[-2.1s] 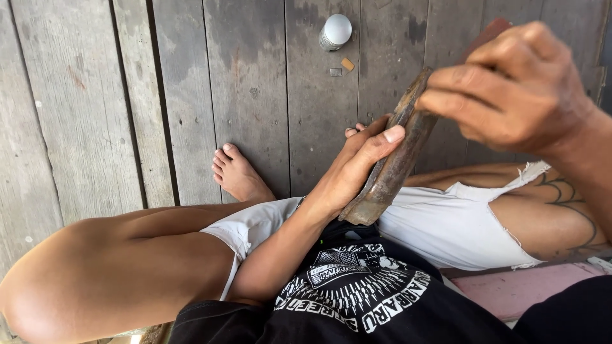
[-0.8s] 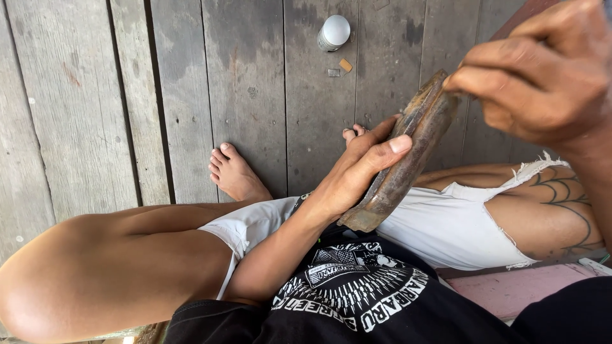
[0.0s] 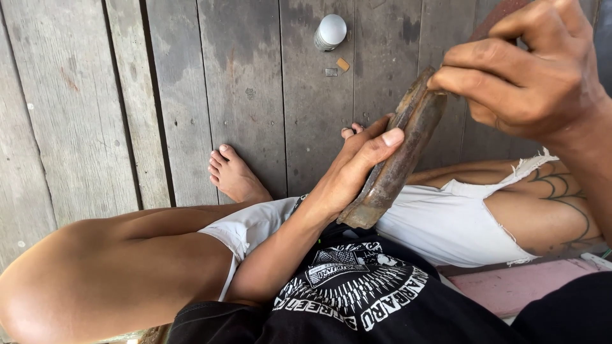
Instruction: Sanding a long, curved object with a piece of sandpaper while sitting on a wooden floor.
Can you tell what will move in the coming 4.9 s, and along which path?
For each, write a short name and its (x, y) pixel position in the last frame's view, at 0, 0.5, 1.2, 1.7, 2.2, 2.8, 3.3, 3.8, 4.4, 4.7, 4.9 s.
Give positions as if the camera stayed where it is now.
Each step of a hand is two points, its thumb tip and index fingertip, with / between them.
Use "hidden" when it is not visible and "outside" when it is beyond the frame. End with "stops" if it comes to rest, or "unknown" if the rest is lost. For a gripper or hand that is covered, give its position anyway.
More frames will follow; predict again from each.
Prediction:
folded reddish-brown sandpaper: (497, 19) (496, 23) (533, 22) (512, 32) (509, 32) (493, 36) (493, 34) (489, 33) (488, 48) (492, 38) (484, 56)
left hand: (387, 137)/(398, 122) (389, 136)/(396, 120) (393, 152)/(407, 124) (393, 149)/(407, 123) (393, 147)/(401, 122) (392, 145)/(398, 125) (393, 144)/(399, 125) (390, 143)/(397, 129) (392, 147)/(397, 126) (394, 146)/(402, 126) (395, 148)/(409, 133)
right hand: (450, 60)/(440, 68) (454, 62)/(438, 73) (473, 65)/(469, 82) (457, 91)/(447, 93) (459, 76)/(444, 91) (449, 80)/(437, 91) (454, 73)/(439, 87) (451, 76)/(439, 83) (447, 90)/(432, 104) (453, 86)/(438, 95) (443, 106)/(429, 112)

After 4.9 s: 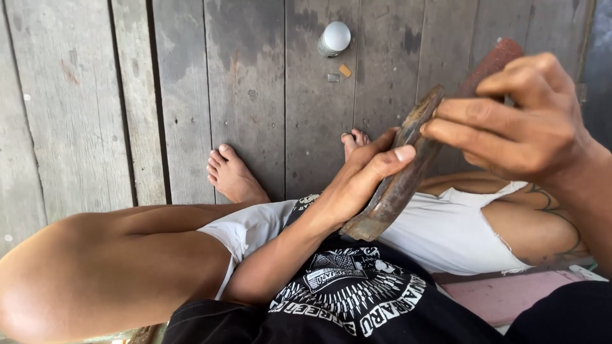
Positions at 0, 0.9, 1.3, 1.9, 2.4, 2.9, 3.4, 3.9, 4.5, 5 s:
rusty curved metal cover: (400, 169) (402, 168) (411, 168) (410, 170) (407, 168) (407, 169) (409, 169) (421, 183) (423, 182) (426, 182)
folded reddish-brown sandpaper: (488, 69) (500, 51) (560, 59) (530, 49) (503, 67) (518, 54) (514, 76) (557, 75) (522, 82) (523, 90)
left hand: (400, 154)/(411, 141) (397, 152)/(397, 134) (402, 165)/(409, 132) (403, 166)/(403, 131) (406, 161)/(409, 133) (406, 161)/(404, 134) (402, 161)/(408, 133) (399, 179)/(441, 149) (404, 177)/(438, 148) (402, 189)/(430, 145)
right hand: (447, 116)/(433, 120) (457, 95)/(441, 98) (513, 123)/(501, 114) (478, 92)/(459, 100) (470, 112)/(446, 119) (477, 91)/(457, 100) (480, 135)/(455, 128) (519, 113)/(530, 113) (506, 126)/(511, 125) (523, 101)/(530, 98)

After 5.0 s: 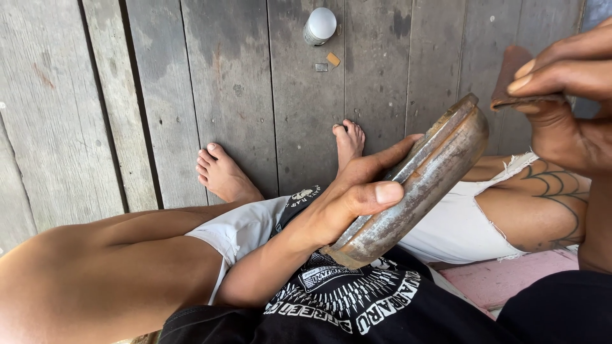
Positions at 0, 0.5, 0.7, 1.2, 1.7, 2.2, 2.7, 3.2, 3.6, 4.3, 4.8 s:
rusty curved metal cover: (413, 183) (410, 186) (409, 186) (404, 183) (402, 181) (397, 176) (400, 179) (399, 198) (406, 192) (405, 179) (403, 179)
folded reddish-brown sandpaper: (513, 80) (506, 109) (501, 105) (493, 98) (487, 92) (479, 87) (496, 89) (510, 105) (499, 99) (532, 59) (506, 63)
left hand: (386, 195)/(417, 142) (382, 201)/(417, 147) (382, 199)/(422, 143) (385, 187)/(416, 141) (380, 179)/(415, 143) (383, 175)/(423, 132) (373, 177)/(425, 157) (359, 208)/(433, 174) (373, 213)/(421, 150) (391, 200)/(404, 133) (397, 204)/(398, 130)
right hand: (512, 92)/(520, 89) (483, 108)/(498, 103) (479, 104)/(501, 96) (472, 85)/(492, 91) (466, 86)/(483, 86) (460, 79)/(476, 78) (475, 89)/(503, 82) (506, 112)/(545, 89) (493, 115)/(509, 111) (483, 82)/(474, 101) (467, 91)/(474, 104)

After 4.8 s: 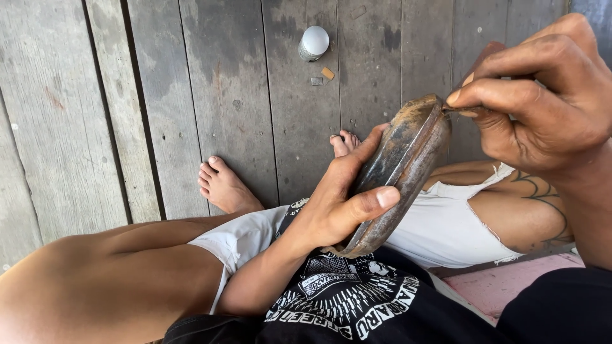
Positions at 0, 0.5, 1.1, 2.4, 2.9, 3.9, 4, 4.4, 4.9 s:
rusty curved metal cover: (394, 177) (388, 173) (387, 170) (387, 167) (386, 166) (381, 165) stops
folded reddish-brown sandpaper: (483, 65) (481, 63) (487, 47) (488, 41) (475, 38) (457, 61) (468, 48) (457, 76) (454, 75)
left hand: (387, 200)/(388, 132) (387, 182)/(382, 133) (382, 173)/(378, 130) (381, 167)/(373, 131) (379, 162)/(373, 131) stops
right hand: (449, 92)/(457, 104) (447, 131)/(437, 114) (449, 90)/(434, 98) (451, 71)/(442, 92) (434, 73)/(429, 87) (418, 107)/(414, 111) (431, 85)/(422, 97) (418, 117)/(406, 128) (412, 125)/(403, 125)

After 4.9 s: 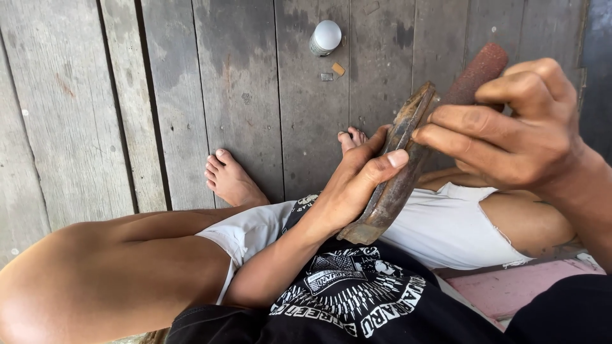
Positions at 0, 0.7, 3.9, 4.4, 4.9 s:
rusty curved metal cover: (393, 166) (393, 166) hidden hidden (428, 54)
folded reddish-brown sandpaper: (476, 75) (477, 72) hidden hidden (561, 9)
right hand: (429, 124)/(421, 123) (443, 101)/(430, 112) unknown

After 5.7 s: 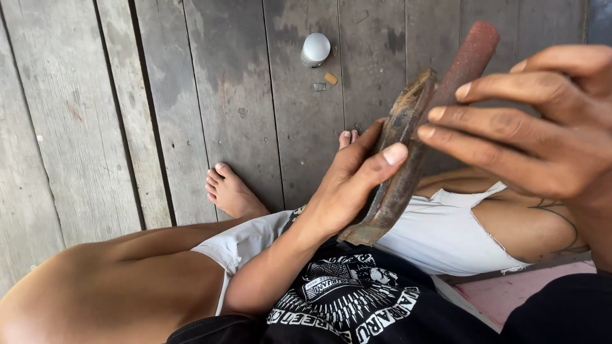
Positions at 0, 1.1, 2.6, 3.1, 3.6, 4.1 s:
rusty curved metal cover: (394, 161) (396, 170) (378, 171) (386, 163) (393, 164) (381, 172)
folded reddish-brown sandpaper: (463, 69) (501, 45) (445, 72) (471, 43) (466, 79) (451, 76)
left hand: (393, 155)/(406, 132) (375, 144)/(415, 185) (366, 131)/(400, 184) (369, 133)/(398, 180) (373, 143)/(399, 184) (375, 134)/(395, 192)
right hand: (443, 119)/(418, 126) (465, 77)/(445, 91) (406, 104)/(404, 116) (427, 72)/(429, 84) (451, 54)/(466, 70) (410, 119)/(400, 130)

